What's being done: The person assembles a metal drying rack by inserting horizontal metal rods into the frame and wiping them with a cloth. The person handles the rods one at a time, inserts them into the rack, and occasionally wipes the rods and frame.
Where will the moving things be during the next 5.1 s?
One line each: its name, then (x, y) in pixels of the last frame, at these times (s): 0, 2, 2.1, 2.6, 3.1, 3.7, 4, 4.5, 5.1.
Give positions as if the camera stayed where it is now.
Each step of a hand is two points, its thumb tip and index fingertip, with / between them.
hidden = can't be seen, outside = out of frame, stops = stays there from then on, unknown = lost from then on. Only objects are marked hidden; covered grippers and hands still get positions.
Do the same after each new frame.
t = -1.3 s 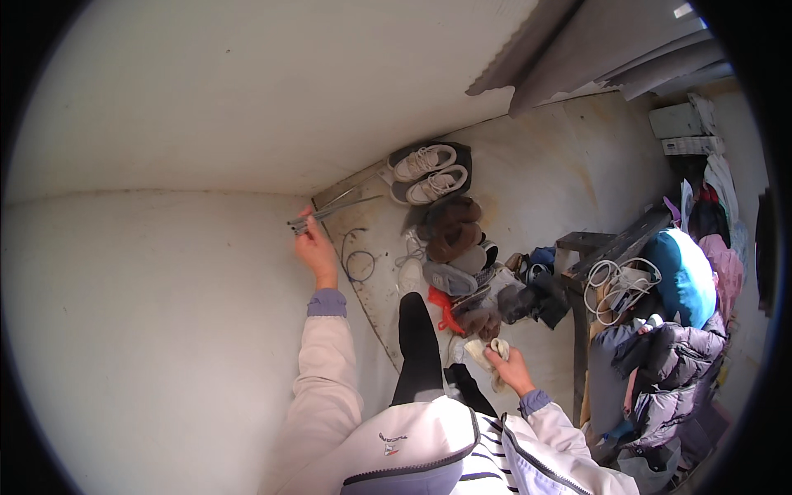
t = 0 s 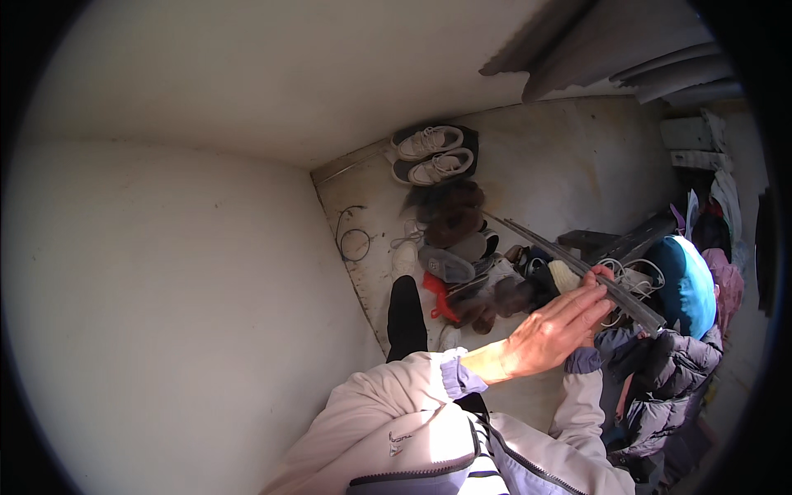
bundle of metal rods: (579, 269) (552, 216) (551, 217) (553, 224) (565, 255) (582, 375) (597, 412) (570, 489) outside
single metal rod: (356, 163) (383, 183) (382, 186) (381, 213) (379, 261) (526, 229) (576, 303) (589, 410) (570, 489)
beige wiping cloth: (563, 276) (564, 240) (561, 238) (549, 234) (553, 264) (570, 383) (584, 428) outside outside
left hand: (579, 327)/(599, 300) (367, 200)/(364, 198) (368, 201)/(366, 201) (365, 250)/(363, 252) (362, 311)/(359, 314) (445, 342)/(441, 340) (485, 346)/(479, 344) (544, 424)/(539, 419) (573, 472)/(570, 468)
right hand: (586, 272)/(592, 267) (585, 231)/(585, 231) (581, 230)/(580, 231) (564, 230)/(564, 231) (571, 263)/(570, 262) (586, 378)/(585, 377) (602, 427)/(599, 425) outside outside

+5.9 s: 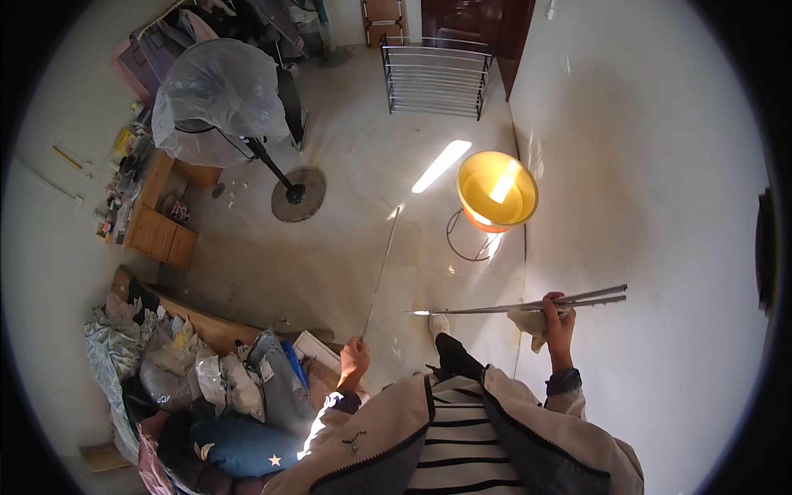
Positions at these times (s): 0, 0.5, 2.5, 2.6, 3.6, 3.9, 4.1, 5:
bundle of metal rods: (526, 306) (461, 170) (505, 109) (507, 109) (515, 121) (520, 126) (530, 135) (535, 136)
single metal rod: (381, 275) (338, 237) (488, 83) (491, 85) (537, 116) (534, 114) (530, 110) (527, 108)
beige wiping cloth: (530, 325) (461, 180) (495, 105) (497, 105) (506, 118) (512, 123) (519, 132) (523, 134)
left hand: (362, 343)/(363, 339) (327, 285)/(322, 277) (489, 82)/(490, 84) (492, 85)/(493, 86) (537, 117)/(534, 118) (537, 115)/(535, 115) (532, 111)/(530, 112) (528, 108)/(531, 110)
right hand: (546, 298)/(543, 299) (467, 164)/(467, 165) (507, 105)/(507, 109) (507, 105)/(507, 109) (514, 119)/(512, 124) (521, 124)/(519, 130) (530, 131)/(528, 137) (532, 132)/(529, 139)

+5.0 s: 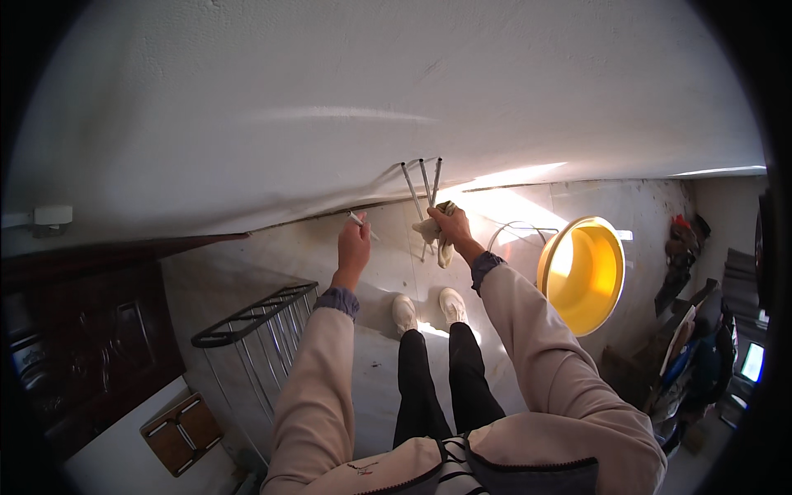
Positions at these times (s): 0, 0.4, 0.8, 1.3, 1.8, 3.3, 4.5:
bundle of metal rods: (427, 204) (423, 211) (425, 211) (427, 212) (428, 216) (427, 249) (427, 249)
single metal rod: (363, 225) (378, 199) (403, 178) (417, 202) (417, 187) (281, 366) outside
beige wiping cloth: (436, 233) (447, 215) (436, 199) (437, 205) (441, 198) (402, 327) (510, 385)
left hand: (366, 224)/(364, 216) (383, 199)/(382, 188) (406, 187)/(404, 181) (416, 188)/(414, 184) (417, 187)/(416, 178) (247, 356)/(258, 351) unknown
right hand: (430, 213)/(435, 217) (438, 197)/(445, 187) (430, 192)/(434, 189) (429, 191)/(435, 192) (432, 197)/(438, 192) (405, 338)/(392, 306) (498, 386)/(500, 379)

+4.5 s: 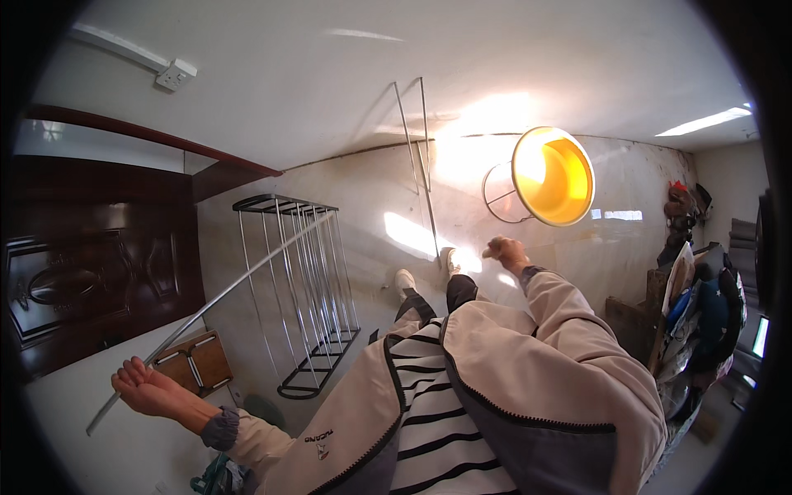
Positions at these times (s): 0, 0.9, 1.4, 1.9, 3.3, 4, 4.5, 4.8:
single metal rod: (208, 306) (394, 220) (406, 247) (353, 304) (358, 290) (358, 273) (359, 307) (327, 297)
beige wiping cloth: (493, 250) (398, 219) (418, 203) (490, 138) (421, 179) (406, 235) (407, 196) (437, 195)
left hand: (118, 361)/(135, 371) (393, 239)/(395, 232) (395, 281)/(394, 284) (351, 321)/(348, 322) (351, 303)/(346, 297) (359, 285)/(355, 281) (358, 317)/(356, 315) (331, 319)/(335, 313)
right hand: (481, 248)/(483, 246) (422, 216)/(405, 196) (434, 164)/(424, 177) (519, 111)/(487, 115) (446, 154)/(428, 154) (409, 206)/(390, 212) (416, 166)/(413, 176) (450, 170)/(433, 170)

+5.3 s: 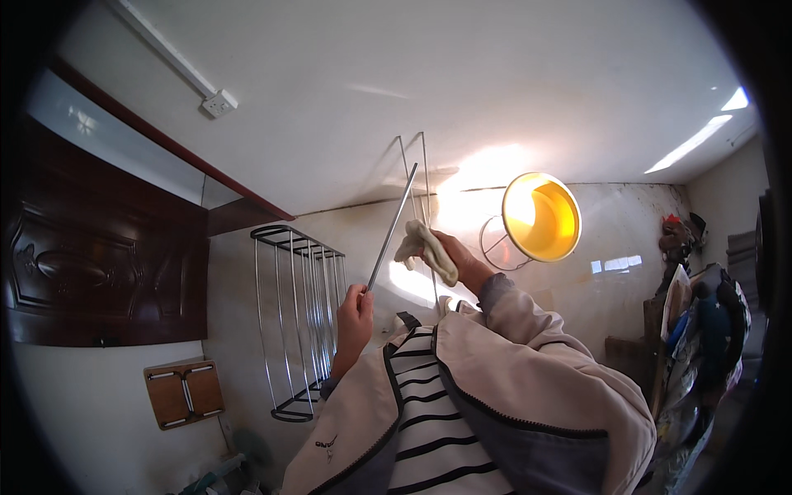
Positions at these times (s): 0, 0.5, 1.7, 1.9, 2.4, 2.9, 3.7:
single metal rod: (371, 285) (398, 270) (406, 273) (404, 269) (375, 281) (391, 287) (375, 284)
beige wiping cloth: (424, 249) (457, 237) (450, 209) (421, 230) (480, 206) (437, 202) (433, 205)
left hand: (369, 293)/(368, 293) (394, 280)/(394, 280) (396, 279)/(400, 289) (397, 274)/(404, 288) (363, 294)/(372, 303) (385, 292)/(389, 300) (364, 300)/(364, 300)
right hand: (430, 230)/(416, 237) (467, 227)/(454, 229) (466, 191)/(451, 206) (435, 208)/(425, 221) (491, 192)/(478, 209) (451, 187)/(438, 201) (454, 187)/(440, 197)

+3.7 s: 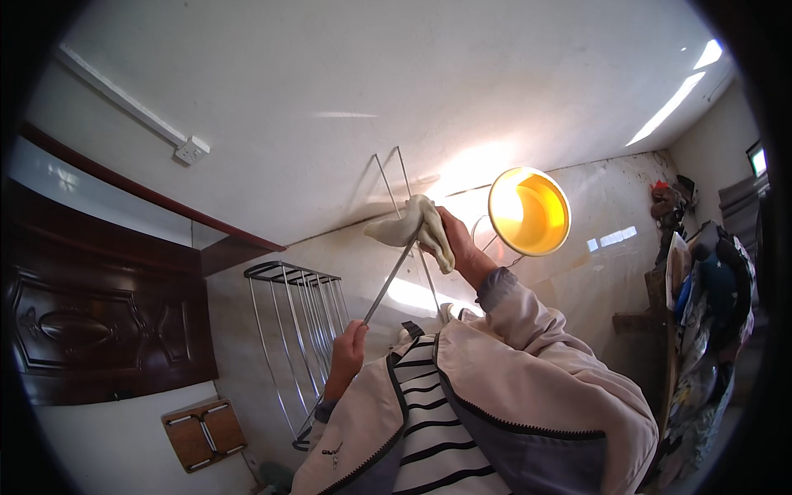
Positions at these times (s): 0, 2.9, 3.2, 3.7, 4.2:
single metal rod: (371, 311) (282, 341) (313, 310) (316, 398) (291, 355)
beige wiping cloth: (416, 226) (439, 226) (360, 283) (412, 280) (389, 297)
left hand: (363, 329)/(363, 328) (186, 381)/(211, 391) (247, 318)/(272, 334) (232, 467)/(258, 471) (276, 460)/(286, 458)
right hand: (434, 204)/(422, 217) (435, 227)/(437, 225) (369, 296)/(372, 285) (422, 279)/(421, 273) (391, 288)/(398, 294)

